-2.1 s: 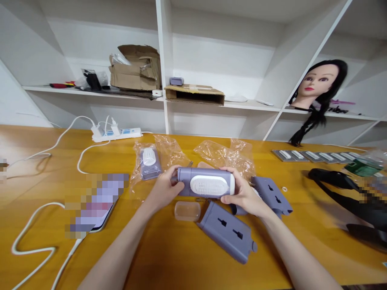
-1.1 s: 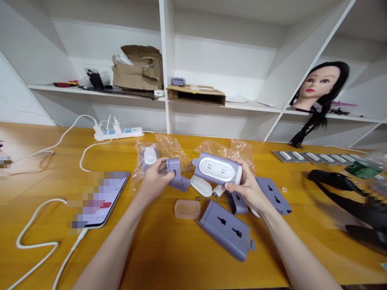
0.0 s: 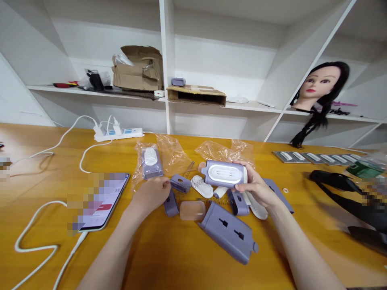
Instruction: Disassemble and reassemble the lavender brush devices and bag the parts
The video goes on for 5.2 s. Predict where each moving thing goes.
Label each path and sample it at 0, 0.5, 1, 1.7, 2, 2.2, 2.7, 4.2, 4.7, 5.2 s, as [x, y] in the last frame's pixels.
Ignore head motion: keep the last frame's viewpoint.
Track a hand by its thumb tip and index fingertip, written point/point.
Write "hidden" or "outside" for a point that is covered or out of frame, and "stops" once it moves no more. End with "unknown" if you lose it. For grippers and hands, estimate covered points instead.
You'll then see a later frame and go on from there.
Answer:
lavender brush device body: [224, 174] [228, 174] [201, 187] [199, 212] [192, 226] [190, 241] [191, 237] [194, 228] [183, 212] [189, 206]
lavender end cap: [171, 203] [171, 195] stops
white oval brush head: [225, 174] [229, 175] [199, 188] [198, 214] [191, 227] [188, 239] [190, 237] [187, 220] [172, 196] [183, 187]
small white roller: [246, 175] [251, 175] [225, 187] [220, 186] [212, 191] [208, 199] [219, 213] [215, 197] [212, 184] [224, 189]
left hand: [168, 182]/[173, 186] [187, 179]/[188, 171] [184, 173]/[189, 172] [189, 202]/[202, 197] [201, 197]/[208, 191] [203, 201]/[211, 198] [205, 198]/[209, 209] [202, 189]/[202, 197] unknown
right hand: [235, 186]/[234, 164] [242, 186]/[240, 161] [222, 181]/[216, 168] [219, 185]/[210, 184] [210, 191]/[207, 197] [205, 197]/[205, 205] [208, 195]/[209, 204] [222, 186]/[205, 185] [218, 199]/[213, 184] [217, 199]/[215, 182]

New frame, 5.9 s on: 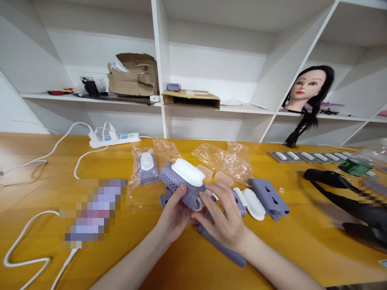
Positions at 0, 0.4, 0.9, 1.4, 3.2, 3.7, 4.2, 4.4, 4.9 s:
lavender brush device body: [183, 185] [183, 189] [176, 184] [200, 195] hidden [187, 218] [187, 216] [183, 201] [187, 196]
white oval brush head: [188, 172] [189, 176] [179, 172] [207, 198] hidden [184, 216] [184, 214] [178, 196] [185, 194]
small white roller: [204, 199] [200, 205] [200, 196] [230, 178] [217, 187] [213, 184] [212, 184] [210, 187] [213, 183]
left hand: [188, 182]/[194, 183] [188, 185]/[194, 186] [180, 186]/[184, 176] [151, 175]/[187, 182] unknown
right hand: [197, 211]/[199, 197] [198, 213]/[198, 196] [198, 205]/[206, 174] [226, 183]/[218, 169] [216, 179]/[217, 178] [216, 177]/[216, 178] [216, 179]/[214, 178] [213, 181]/[209, 177] [195, 222]/[195, 178]

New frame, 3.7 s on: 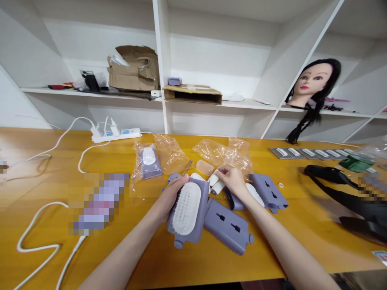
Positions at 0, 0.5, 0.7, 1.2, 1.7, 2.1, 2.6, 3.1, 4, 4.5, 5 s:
lavender brush device body: [189, 209] [189, 208] [184, 194] [189, 189] [191, 191] [198, 198] [205, 185] [201, 185] [193, 178] [205, 175] [201, 184]
white oval brush head: [186, 208] [186, 206] [180, 189] [187, 187] [194, 187] [199, 189] [210, 170] [207, 172] [190, 168] [208, 168] [204, 177]
left hand: [191, 174]/[192, 185] [189, 173]/[192, 185] [183, 169]/[190, 173] [174, 167]/[183, 170] [182, 171]/[180, 177] [183, 169]/[191, 168] [197, 187]/[185, 166] [193, 187]/[188, 167] [187, 173]/[191, 171] [186, 174]/[194, 166] [195, 187]/[190, 169]
right hand: [217, 172]/[217, 173] [217, 174]/[215, 173] [214, 176]/[210, 172] [196, 214]/[197, 172] [197, 207]/[200, 170] [204, 221]/[202, 169] [215, 188]/[203, 173] [206, 208]/[205, 165] [202, 201]/[209, 174] [221, 174]/[216, 178] [214, 193]/[215, 164]

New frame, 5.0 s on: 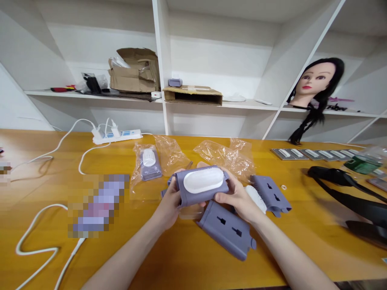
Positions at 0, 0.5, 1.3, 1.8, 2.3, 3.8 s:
lavender brush device body: [201, 186] [200, 195] [202, 195] [206, 192] [224, 189] [204, 201]
white oval brush head: [204, 179] [204, 191] [206, 190] [213, 185] [234, 173] [208, 197]
left hand: [195, 190]/[189, 171] [198, 190]/[198, 173] [198, 193]/[198, 173] [201, 195]/[200, 171] [210, 221]/[203, 173] [201, 199]/[202, 182]
right hand: [215, 196]/[215, 166] [211, 212]/[209, 172] [214, 212]/[209, 170] [223, 204]/[211, 172] [226, 193]/[210, 179] [216, 225]/[207, 179]

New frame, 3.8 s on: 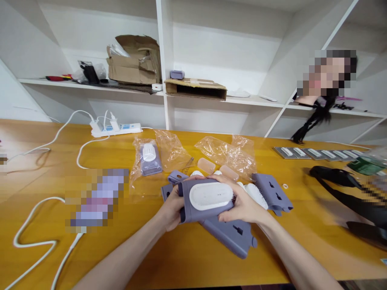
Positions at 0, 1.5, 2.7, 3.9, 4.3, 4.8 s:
lavender brush device body: [206, 199] [205, 203] [185, 179] [180, 218] [180, 224] [174, 231]
white oval brush head: [211, 195] [210, 200] [234, 167] [238, 171] stops
left hand: [203, 197]/[204, 180] [203, 199]/[201, 182] [176, 170]/[177, 171] [180, 197]/[188, 196] [179, 202]/[189, 202] [155, 202]/[169, 206]
right hand: [218, 224]/[210, 176] [217, 226]/[207, 177] [233, 171]/[234, 168] [239, 177]/[240, 169] [246, 179]/[247, 173] [240, 177]/[244, 171]

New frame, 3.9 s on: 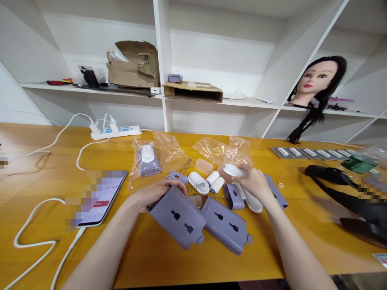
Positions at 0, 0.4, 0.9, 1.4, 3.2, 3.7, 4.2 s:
lavender brush device body: [177, 217] [177, 222] [171, 229] [171, 239] stops
white oval brush head: [234, 171] [239, 172] [236, 171] [236, 170] [241, 175] stops
left hand: [177, 196]/[185, 195] [176, 201]/[186, 201] [153, 202]/[167, 205] [148, 206]/[150, 211] unknown
right hand: [235, 177]/[236, 169] [242, 179]/[243, 172] [236, 176]/[240, 171] [237, 175]/[240, 173] [191, 191]/[188, 188] [193, 194]/[188, 190] [194, 195]/[190, 191]

